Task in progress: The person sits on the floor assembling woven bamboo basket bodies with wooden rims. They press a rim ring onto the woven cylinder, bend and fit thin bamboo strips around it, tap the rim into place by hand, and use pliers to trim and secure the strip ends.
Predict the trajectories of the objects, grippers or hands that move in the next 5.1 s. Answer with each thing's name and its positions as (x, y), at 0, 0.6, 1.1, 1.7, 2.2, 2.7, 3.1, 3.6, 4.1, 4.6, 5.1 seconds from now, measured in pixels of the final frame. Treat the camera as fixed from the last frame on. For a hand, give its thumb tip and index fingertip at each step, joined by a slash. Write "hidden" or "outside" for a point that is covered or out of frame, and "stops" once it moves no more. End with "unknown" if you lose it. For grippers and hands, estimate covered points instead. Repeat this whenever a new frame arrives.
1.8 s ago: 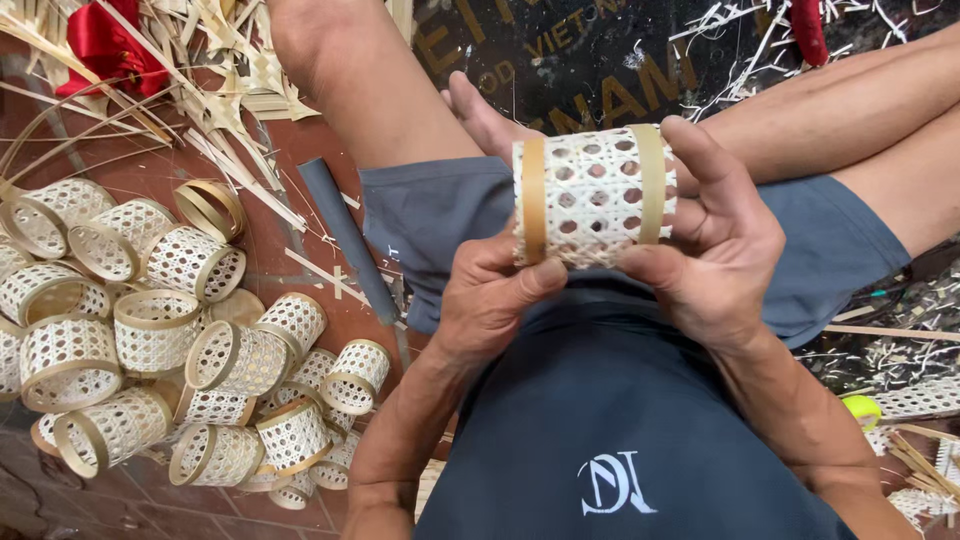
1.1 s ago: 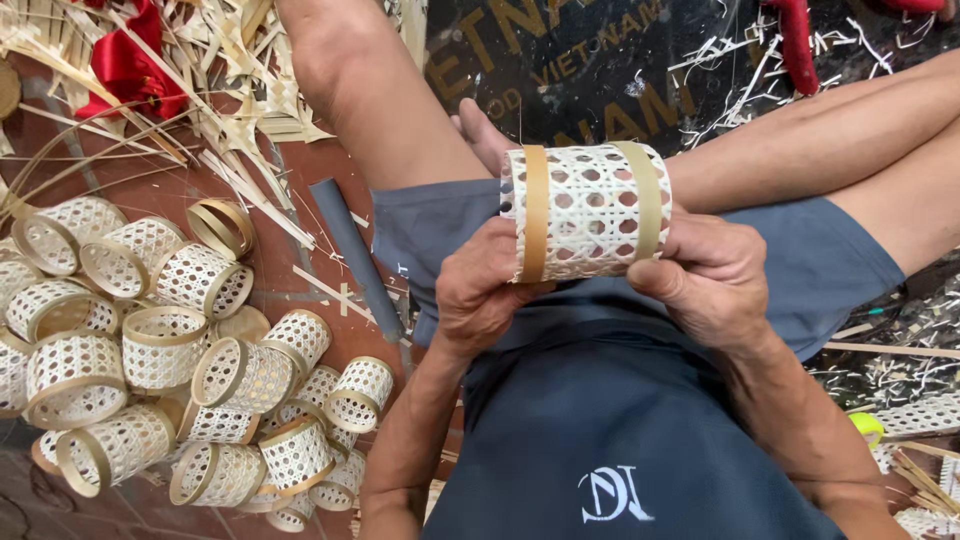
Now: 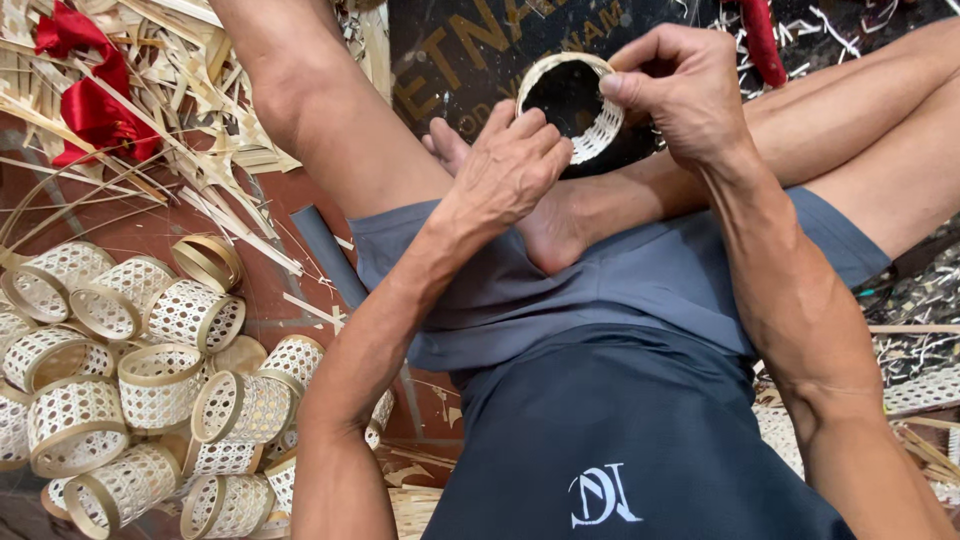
woven bamboo cylinder with rims: (570, 110) (567, 110) (577, 109) (611, 96) (613, 98) (601, 103) (598, 116) (610, 138) (591, 146) (585, 135) (589, 143)
left hand: (565, 165)/(553, 157) (526, 125)/(520, 109) (532, 108)/(518, 83) (585, 91)/(581, 21) (574, 51)/(586, 27) (575, 49)/(568, 57) (570, 59)/(562, 74) (575, 85)/(572, 94) (560, 91)/(558, 100) (554, 82)/(552, 92) (560, 80)/(556, 91)
right hand: (589, 67)/(596, 56) (606, 122)/(624, 110) (628, 99)/(649, 65) (620, 103)/(645, 33) (613, 44)/(630, 25) (604, 50)/(620, 40) (581, 67)/(602, 58) (610, 101)/(631, 94) (590, 100)/(610, 92) (599, 88)/(608, 75) (591, 95)/(600, 85)

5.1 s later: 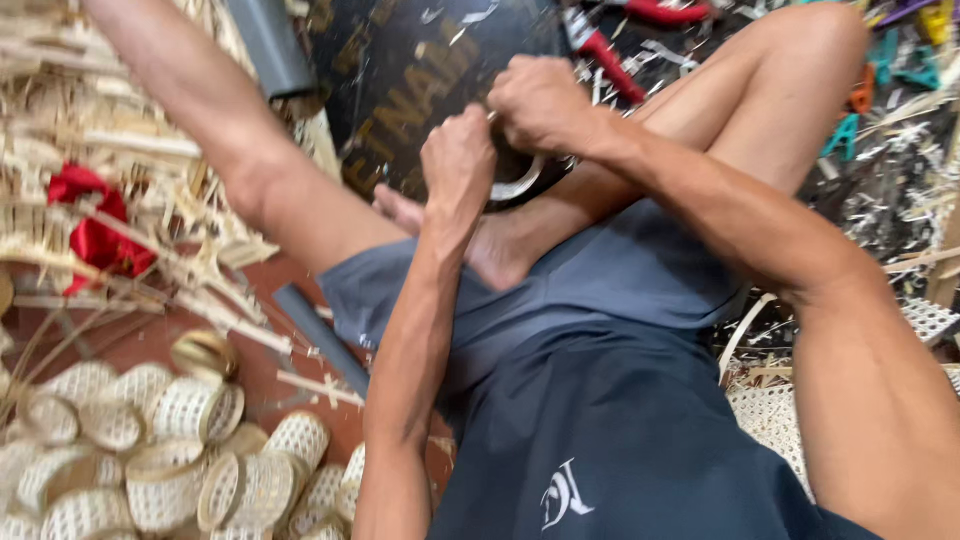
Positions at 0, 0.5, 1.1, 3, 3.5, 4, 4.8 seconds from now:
woven bamboo cylinder with rims: (507, 156) (509, 155) (517, 109) (489, 122) (485, 126) (486, 139) (484, 128)
left hand: (476, 118)/(476, 127) (481, 120)/(485, 111) (475, 141)/(466, 116) (452, 81)/(453, 79) (445, 86)/(454, 80) (461, 93)/(458, 100) (452, 148)/(442, 137)
right hand: (497, 120)/(501, 113) (515, 72)/(511, 78) (497, 134)/(496, 122) (466, 78)/(459, 64) unknown

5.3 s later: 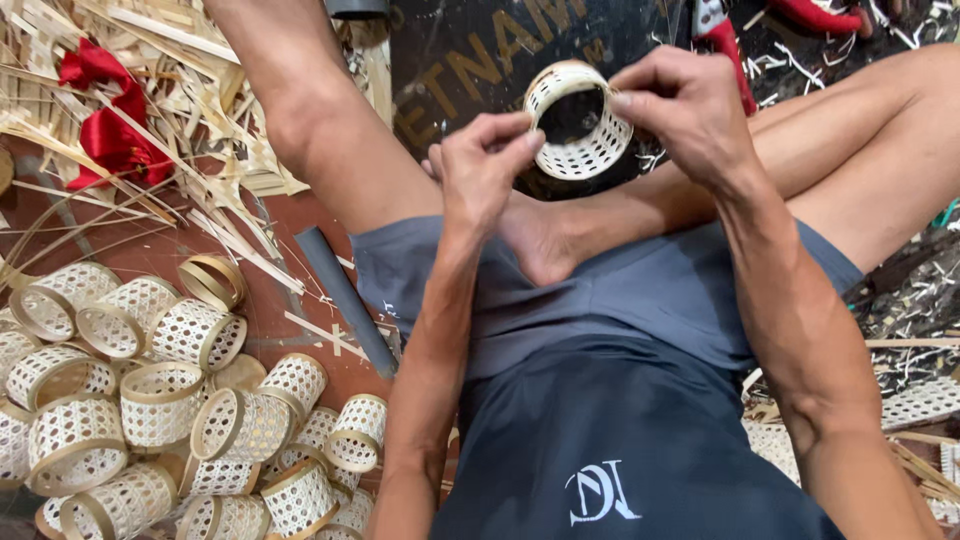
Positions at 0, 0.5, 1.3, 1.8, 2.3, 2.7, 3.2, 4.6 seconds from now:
woven bamboo cylinder with rims: (578, 121) (575, 134) (583, 161) stops
flat bamboo strip: hidden hidden hidden outside outside outside (855, 17) (905, 419)
wide gray plastic pipe: (357, 8) (357, 8) (357, 8) (357, 8) outside outside outside (81, 94)
narrow gray plastic pipe: (346, 301) (346, 301) (346, 301) (346, 301) (346, 301) (346, 301) (346, 301) (666, 295)
left hand: (540, 131)/(530, 112) (532, 142)/(527, 124) (478, 146)/(476, 123) (456, 90)/(453, 72) outside outside outside (555, 263)/(620, 230)

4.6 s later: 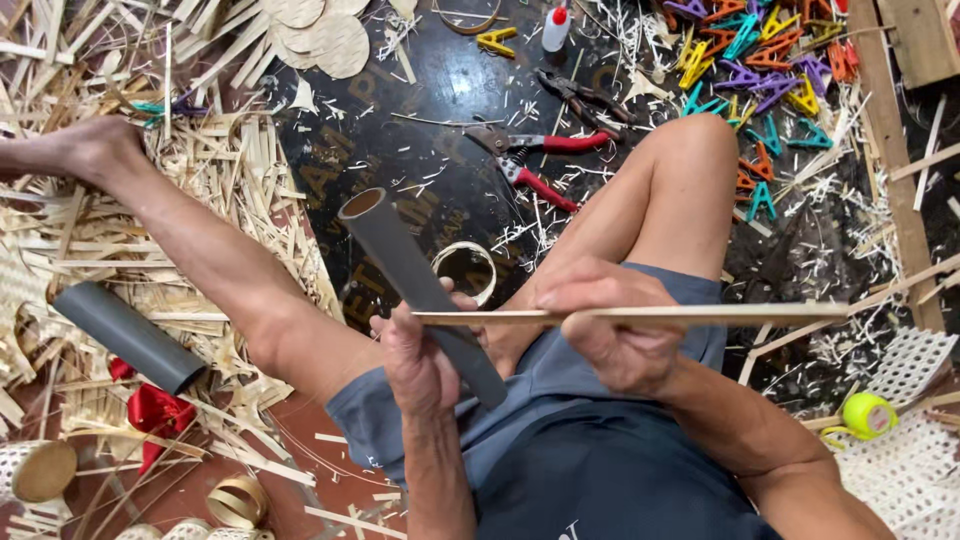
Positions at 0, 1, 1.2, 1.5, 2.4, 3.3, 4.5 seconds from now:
flat bamboo strip: (627, 315) (305, 364) (443, 305) (517, 314) (457, 260) (459, 366) (334, 329)
narrow gray plastic pipe: (423, 297) (422, 279) (393, 244) (415, 274) (435, 253) (457, 362) (341, 447)
left hand: (394, 316)/(444, 284) (429, 339)/(419, 318) (419, 263)/(367, 231) (416, 314)/(421, 276) (460, 270)/(418, 217) (426, 357)/(475, 323) (293, 434)/(277, 437)
right hand: (575, 325)/(554, 305) (416, 295)/(397, 268) (475, 273)/(477, 244) (536, 320)/(526, 296) (459, 288)/(476, 281) (436, 393)/(400, 344) (346, 356)/(338, 343)

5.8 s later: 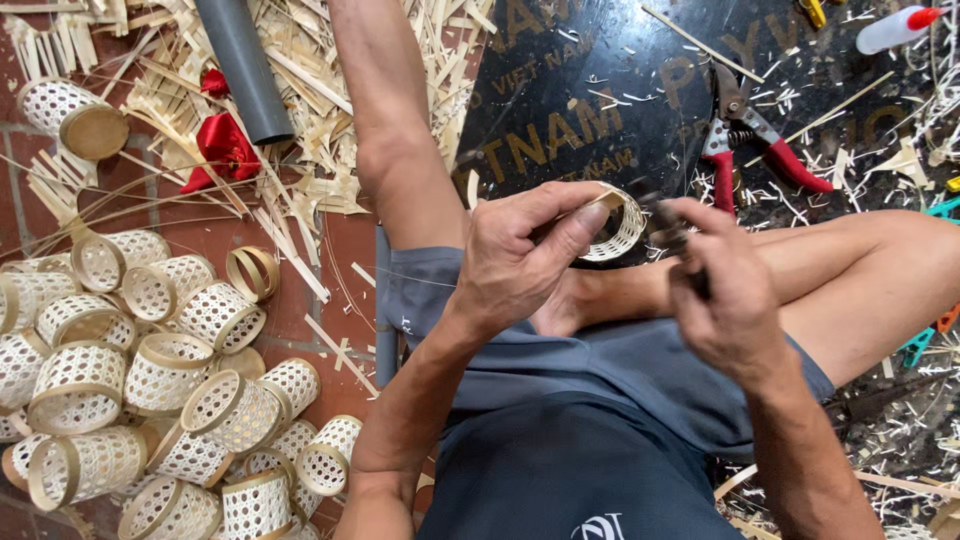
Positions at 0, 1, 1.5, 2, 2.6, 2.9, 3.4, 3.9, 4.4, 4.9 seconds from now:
flat bamboo strip: (540, 218) (492, 263) (488, 264) (543, 280) (479, 294) (430, 280) (486, 282) (501, 281) (499, 295) (493, 298)
dark metal pliers: (675, 243) (621, 303) (613, 308) (654, 291) (590, 310) (629, 304) (633, 298) (643, 321) (620, 324) (600, 325)
left hand: (595, 213)/(605, 193) (567, 286)/(562, 276) (568, 298)/(558, 282) (406, 293)/(413, 287) (189, 190)/(281, 162) (322, 218)/(350, 172) (556, 317)/(565, 295) (568, 326)/(571, 308) (565, 331)/(565, 320) (555, 330)/(549, 316)
right hand: (693, 269)/(696, 259) (624, 334)/(639, 340) (617, 345)/(635, 348) (653, 359)/(660, 351) (623, 357)/(611, 335) (613, 358)/(606, 334) (625, 348)/(650, 342) (631, 369)/(654, 364) (622, 374)/(643, 376) (602, 367)/(619, 364)

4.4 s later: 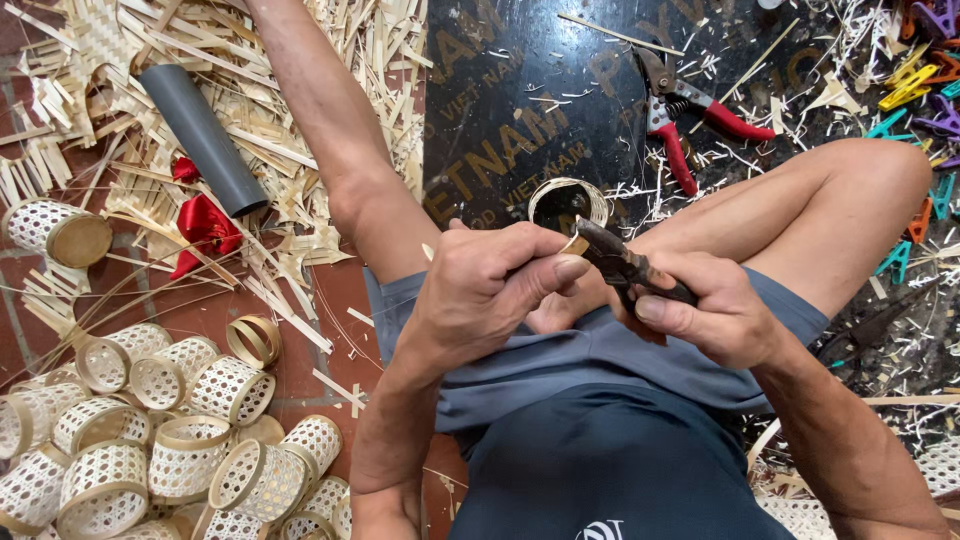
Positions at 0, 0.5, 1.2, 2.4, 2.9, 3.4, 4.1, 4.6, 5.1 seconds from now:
flat bamboo strip: (502, 255) (498, 261) (499, 307) (549, 321) (600, 239) (690, 158) (668, 311) (614, 306) (720, 351)
dark metal pliers: (627, 273) (608, 279) (735, 74) (775, 61) stops
knife with reddish handle: hidden hidden hidden hidden hidden hidden (727, 340) (735, 396) (771, 399)
left hand: (573, 262)/(570, 254) (563, 271)/(555, 260) (504, 307)/(507, 276) (553, 332)/(569, 295) (595, 252)/(614, 213) (675, 167)/(696, 124) (656, 337)/(687, 286) (665, 379)/(694, 340) (702, 352)/(717, 314)
right hand: (639, 307)/(660, 305) (618, 307)/(634, 298) (732, 107)/(761, 82) (684, 230)/(690, 230) unknown

